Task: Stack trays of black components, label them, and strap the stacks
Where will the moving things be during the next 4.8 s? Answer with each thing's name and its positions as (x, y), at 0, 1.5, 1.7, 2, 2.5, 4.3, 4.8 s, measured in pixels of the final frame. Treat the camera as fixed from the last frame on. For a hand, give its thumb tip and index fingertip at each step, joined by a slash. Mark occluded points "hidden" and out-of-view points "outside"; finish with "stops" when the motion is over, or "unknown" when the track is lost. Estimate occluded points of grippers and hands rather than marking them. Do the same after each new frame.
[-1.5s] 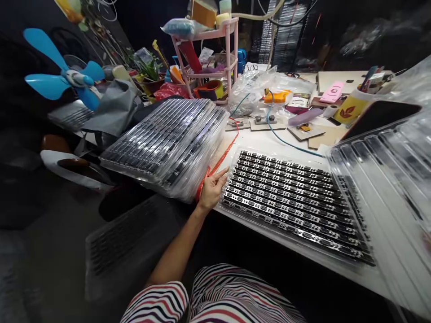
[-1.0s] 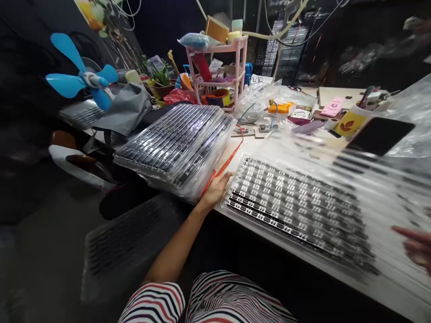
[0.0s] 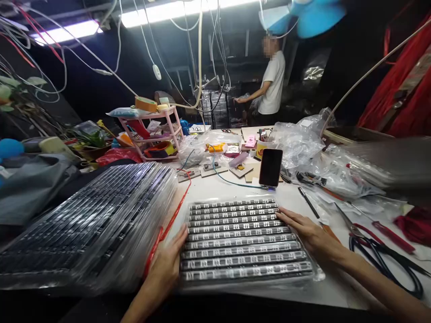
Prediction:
tray of black components: (241, 242) (240, 237) (240, 241) (238, 242) (237, 237) (236, 234) (238, 238)
clear ribbed plastic tray lid: (242, 239) (241, 233) (241, 237) (240, 239) (198, 161) (123, 195) (123, 195)
left hand: (179, 250)/(190, 230) (189, 213)/(190, 218) (186, 224)/(186, 216) (184, 227)/(185, 220) (141, 222)/(134, 209) unknown
right hand: (291, 231)/(277, 214) (276, 217)/(278, 211) (287, 233)/(288, 222) (285, 239)/(287, 227) (319, 208)/(309, 193) (290, 224)/(285, 216) (290, 224)/(286, 218)

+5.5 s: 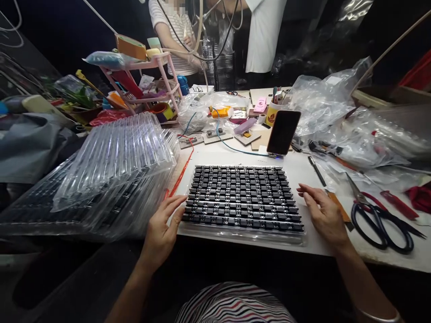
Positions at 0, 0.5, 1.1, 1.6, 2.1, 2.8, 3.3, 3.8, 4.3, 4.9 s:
left hand: (186, 210)/(190, 196) (218, 232)/(210, 199) (200, 221)/(187, 193) (200, 234)/(179, 196) (196, 228)/(172, 193) (195, 226)/(175, 195) (197, 224)/(186, 197) (204, 229)/(195, 199) (198, 223)/(189, 196) (192, 172)/(189, 166)
right hand: (304, 194)/(298, 185) (243, 244)/(241, 213) (305, 215)/(305, 194) (300, 223)/(300, 206) unknown

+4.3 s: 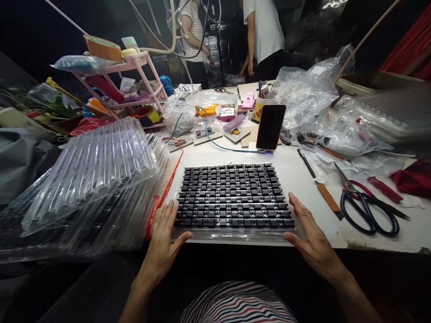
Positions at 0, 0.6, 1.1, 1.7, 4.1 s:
clear ribbed plastic tray lid: (94, 169) (94, 169) (94, 169) (94, 169) (244, 214)
left hand: (188, 230)/(177, 203) (180, 177)/(178, 171) (176, 180)/(170, 167) (175, 180)/(167, 166) (149, 204)/(157, 194)
right hand: (282, 229)/(289, 197) (270, 168)/(271, 167) unknown

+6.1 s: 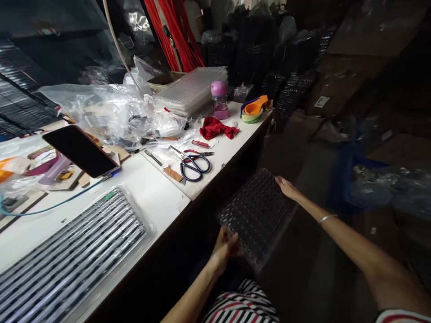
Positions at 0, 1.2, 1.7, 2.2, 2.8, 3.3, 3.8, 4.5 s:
tray of black components: (64, 260) (64, 260) (64, 260) (64, 260) (67, 281) (62, 286) (66, 279) (76, 279)
clear ribbed plastic tray lid: (64, 257) (64, 257) (64, 257) (64, 257) (64, 279) (65, 253) (71, 263) (73, 277)
covered tray of black components: (257, 215) (262, 207) (267, 214) hidden hidden hidden hidden hidden
left hand: (240, 233)/(236, 229) (249, 221)/(249, 234) unknown
right hand: (271, 180)/(272, 180) (271, 174)/(274, 174) (267, 170)/(269, 169) unknown

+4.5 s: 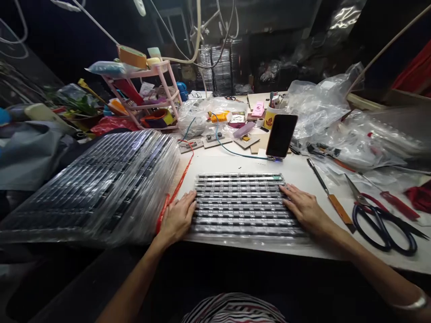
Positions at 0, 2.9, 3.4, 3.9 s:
clear ribbed plastic tray lid: (242, 206) hidden hidden (359, 197)
left hand: (194, 205)/(197, 194) (183, 199)/(185, 189) (196, 202)/(196, 193) (199, 204)/(196, 193)

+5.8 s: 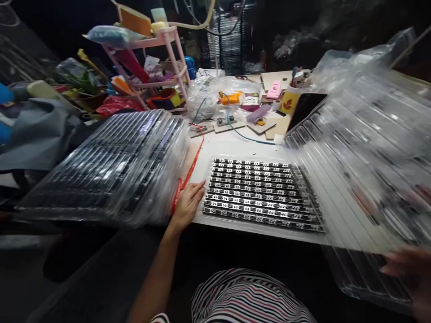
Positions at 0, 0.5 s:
left hand: (204, 190)/(207, 181) (179, 186)/(196, 176)

